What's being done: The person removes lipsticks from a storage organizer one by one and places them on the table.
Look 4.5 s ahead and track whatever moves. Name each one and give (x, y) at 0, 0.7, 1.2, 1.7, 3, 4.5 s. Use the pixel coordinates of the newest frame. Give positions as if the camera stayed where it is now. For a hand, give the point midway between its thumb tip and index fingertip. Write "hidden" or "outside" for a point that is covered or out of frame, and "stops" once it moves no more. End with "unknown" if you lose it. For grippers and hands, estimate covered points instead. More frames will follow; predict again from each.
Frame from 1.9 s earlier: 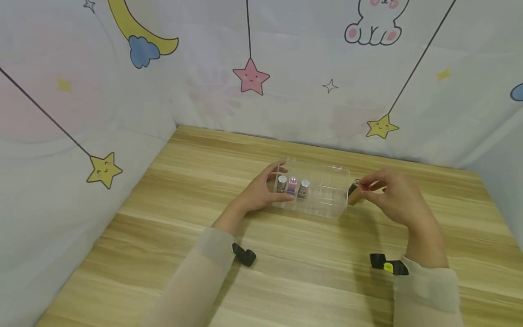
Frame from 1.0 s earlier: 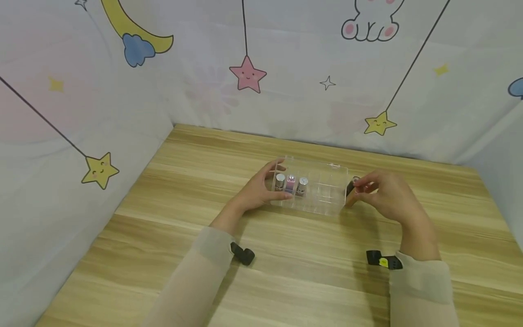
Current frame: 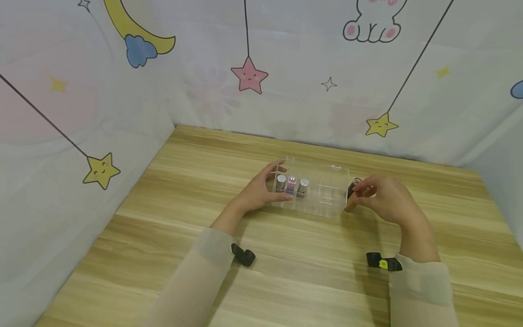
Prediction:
right hand: (347, 196) (347, 194) (346, 190) (335, 188) (299, 184) (299, 181)

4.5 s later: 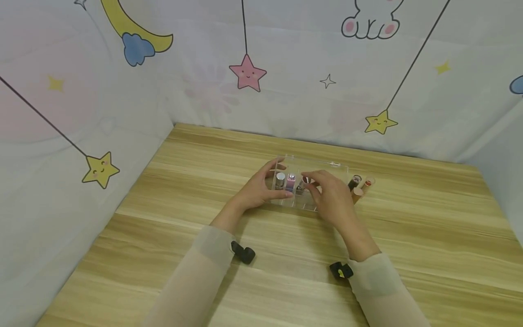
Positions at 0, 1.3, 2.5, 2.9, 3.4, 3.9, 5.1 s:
brown lipstick with silver cap: (303, 185) (310, 178) (318, 177) (324, 175) (331, 175) (336, 175) (357, 179)
right hand: (298, 179) (309, 171) (319, 170) (326, 168) (332, 168) (337, 168) (356, 169)

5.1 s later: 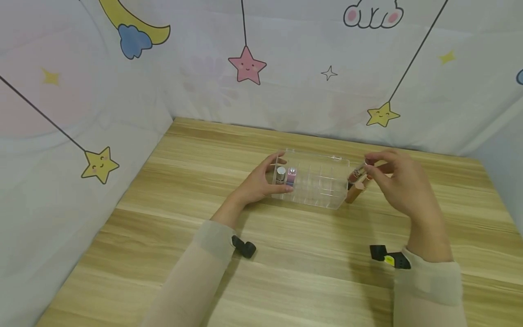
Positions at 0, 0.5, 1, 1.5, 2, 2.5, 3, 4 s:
brown lipstick with silver cap: (358, 174) (366, 174) (370, 176) (373, 179) (375, 183) (372, 189) (369, 192) (365, 195)
right hand: (358, 163) (366, 164) (370, 164) (373, 168) (371, 173) (367, 180) (364, 183) (359, 189)

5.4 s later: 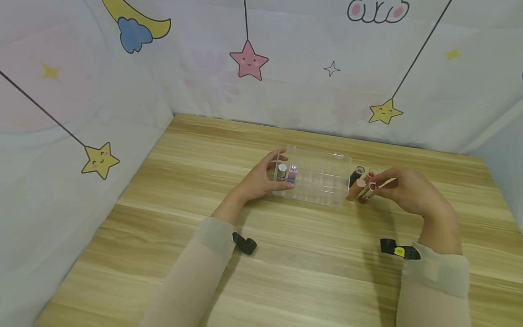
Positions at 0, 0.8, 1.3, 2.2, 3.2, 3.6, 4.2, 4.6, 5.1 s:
right hand: (364, 186) (363, 181) (356, 179) (337, 179) (320, 178) (316, 178) (314, 176) (306, 173) (297, 172)

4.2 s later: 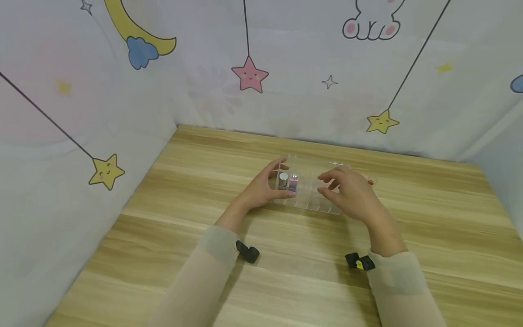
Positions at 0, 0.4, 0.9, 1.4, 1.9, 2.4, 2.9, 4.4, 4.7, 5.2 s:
pink and blue gradient lipstick: (293, 183) (293, 183) (293, 183) (293, 183) (294, 184) (295, 185) (295, 183) (309, 178) (313, 180) (321, 180)
right hand: (314, 184) (306, 181) (297, 181) (291, 179) (287, 181) (287, 181) (288, 179) (304, 172) (309, 173) (318, 172)

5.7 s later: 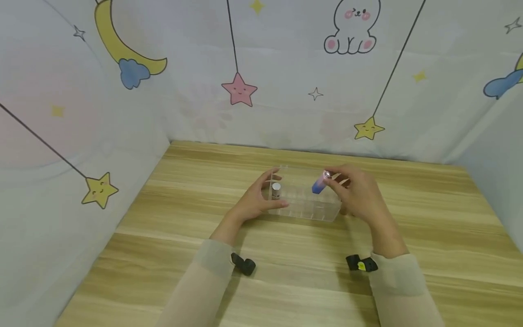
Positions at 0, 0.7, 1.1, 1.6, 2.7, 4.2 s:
pink and blue gradient lipstick: (321, 183) (334, 177) (342, 175) (352, 172) (371, 172) (379, 181)
right hand: (318, 175) (333, 170) (341, 167) (351, 164) (370, 164) (376, 172)

